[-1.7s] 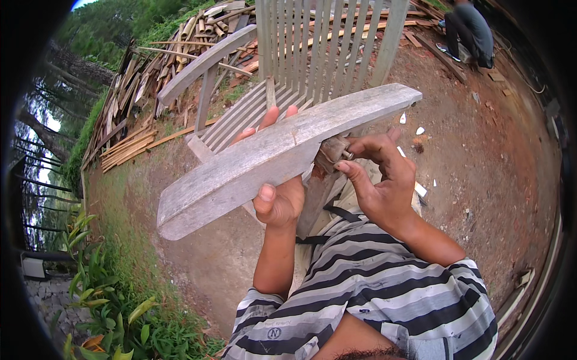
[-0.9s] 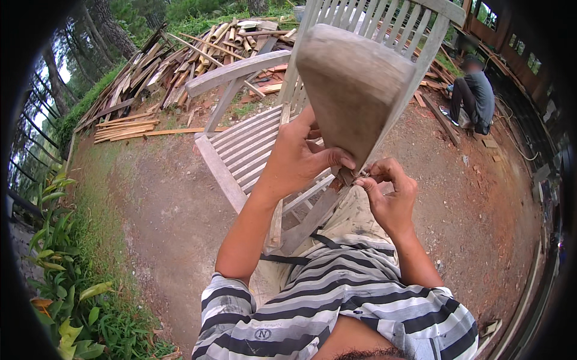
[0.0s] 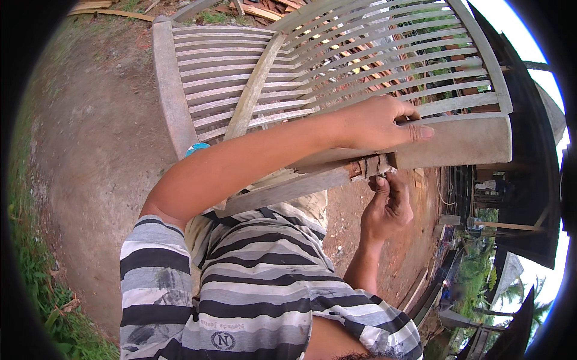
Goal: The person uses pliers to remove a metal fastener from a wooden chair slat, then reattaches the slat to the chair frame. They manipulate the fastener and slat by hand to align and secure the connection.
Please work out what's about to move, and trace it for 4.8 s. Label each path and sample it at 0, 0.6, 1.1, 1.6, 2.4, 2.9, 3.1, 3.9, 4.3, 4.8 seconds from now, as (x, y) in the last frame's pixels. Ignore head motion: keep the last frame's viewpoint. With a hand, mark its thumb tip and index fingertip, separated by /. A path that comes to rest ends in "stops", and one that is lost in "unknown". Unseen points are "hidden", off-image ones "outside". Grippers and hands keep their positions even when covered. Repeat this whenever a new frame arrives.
wide wooden armrest slat: (424, 146) (416, 143) (416, 135) (411, 133) (384, 121) (390, 124) (386, 124) (393, 135) (397, 144) (403, 148)
left hand: (434, 139)/(414, 124) (411, 131)/(399, 130) (395, 124)/(380, 132) (397, 141)/(381, 125) (350, 174)/(360, 102) (350, 171)/(357, 101) (357, 176)/(354, 104) (356, 173)/(367, 110) (361, 181)/(380, 122) (366, 183)/(386, 128)
right hand: (381, 175)/(383, 173) (375, 171)/(379, 169) (370, 172)/(378, 171) (361, 169)/(366, 169) (293, 218)/(298, 207) (291, 211)/(290, 216) (287, 215)/(283, 220) (360, 228)/(374, 198) (370, 235)/(385, 198) (374, 239)/(392, 208)

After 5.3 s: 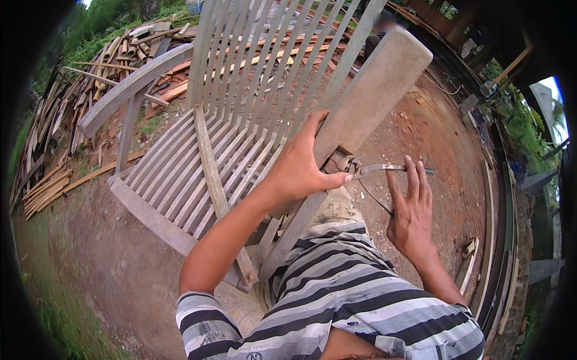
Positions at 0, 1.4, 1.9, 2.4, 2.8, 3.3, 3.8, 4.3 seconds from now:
wide wooden armrest slat: (356, 112) (358, 113) (357, 114) (354, 116) (351, 119) (346, 110) (334, 106) (331, 103)
metal pincer pliers: (371, 175) (371, 182) (369, 185) (367, 182) (365, 183) (357, 180) (358, 173) (361, 171)
left hand: (350, 180)/(327, 114) (348, 183)/(325, 116) (348, 182)/(324, 117) (348, 181)/(323, 114) (345, 179)/(322, 118) (341, 177)/(320, 119) (336, 174)/(311, 117) (335, 174)/(308, 119)
right hand: (402, 209)/(391, 169) (404, 213)/(394, 177) (404, 214)/(394, 185) (405, 204)/(395, 166) (398, 207)/(392, 166) (393, 212)/(381, 176) (393, 208)/(379, 162) (390, 211)/(378, 163)

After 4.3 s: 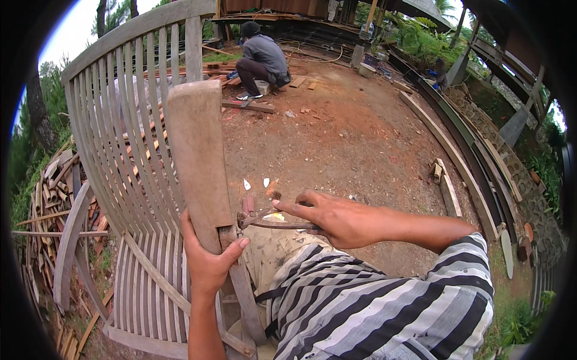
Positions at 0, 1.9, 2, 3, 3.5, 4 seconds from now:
wide wooden armrest slat: (204, 180) (216, 181) (214, 181) (210, 191) stops
metal pincer pliers: (267, 219) (285, 219) (285, 219) (280, 220) stops
right hand: (319, 230)/(276, 202) (329, 226)/(285, 210) (329, 226)/(284, 211) (324, 223)/(283, 207) (327, 226)/(291, 211) (323, 224)/(293, 203)

